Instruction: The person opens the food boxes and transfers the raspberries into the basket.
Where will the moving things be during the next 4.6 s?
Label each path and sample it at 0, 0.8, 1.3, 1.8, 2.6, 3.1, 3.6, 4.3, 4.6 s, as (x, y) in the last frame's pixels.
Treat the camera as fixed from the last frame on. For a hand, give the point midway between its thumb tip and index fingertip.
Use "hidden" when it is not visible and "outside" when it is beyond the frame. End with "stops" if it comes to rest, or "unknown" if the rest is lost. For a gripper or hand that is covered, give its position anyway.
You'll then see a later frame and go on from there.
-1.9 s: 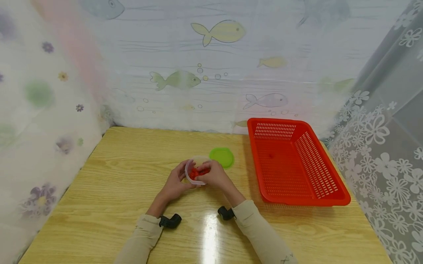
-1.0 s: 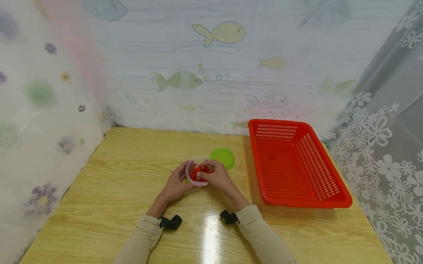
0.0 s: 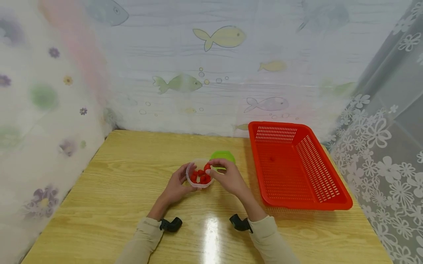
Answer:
red raspberry: (208, 167) (224, 158) (257, 145) (277, 133) (284, 143) (286, 144) (277, 155) stops
right hand: (205, 167) (222, 159) (253, 148) (274, 135) (279, 142) (281, 142) (282, 139) (268, 135) (247, 150)

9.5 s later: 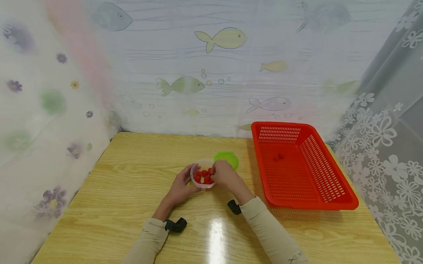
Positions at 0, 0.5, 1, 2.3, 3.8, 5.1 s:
red raspberry: hidden hidden hidden (210, 170) (224, 169) (290, 132)
right hand: (211, 178) (210, 178) (208, 176) (206, 172) (221, 170) (286, 132)

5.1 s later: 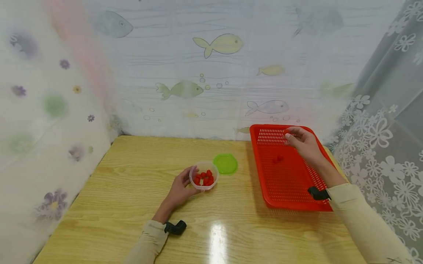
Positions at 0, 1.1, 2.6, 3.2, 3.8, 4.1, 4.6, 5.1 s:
right hand: (283, 134) (283, 133) (221, 148) (205, 169) (205, 174) stops

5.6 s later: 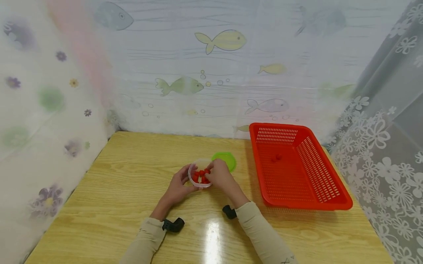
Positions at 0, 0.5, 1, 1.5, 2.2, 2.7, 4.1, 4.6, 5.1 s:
red raspberry: hidden hidden hidden hidden (198, 172) (200, 166) (268, 144) (287, 148) (275, 150)
right hand: (204, 173) (204, 173) (200, 171) (198, 175) (198, 174) (200, 169) (264, 148) (283, 150) (286, 151)

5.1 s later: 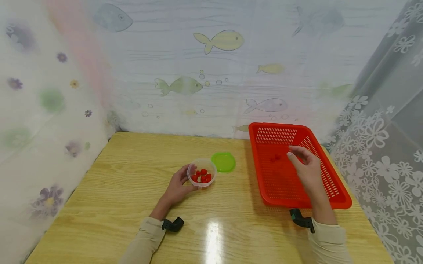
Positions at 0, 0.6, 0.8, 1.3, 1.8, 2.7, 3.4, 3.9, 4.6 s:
red raspberry: (275, 149) (261, 151) stops
right hand: (285, 150) (268, 154) (258, 156) (228, 163) (205, 171) (200, 178) (202, 179) (200, 176) (203, 168)

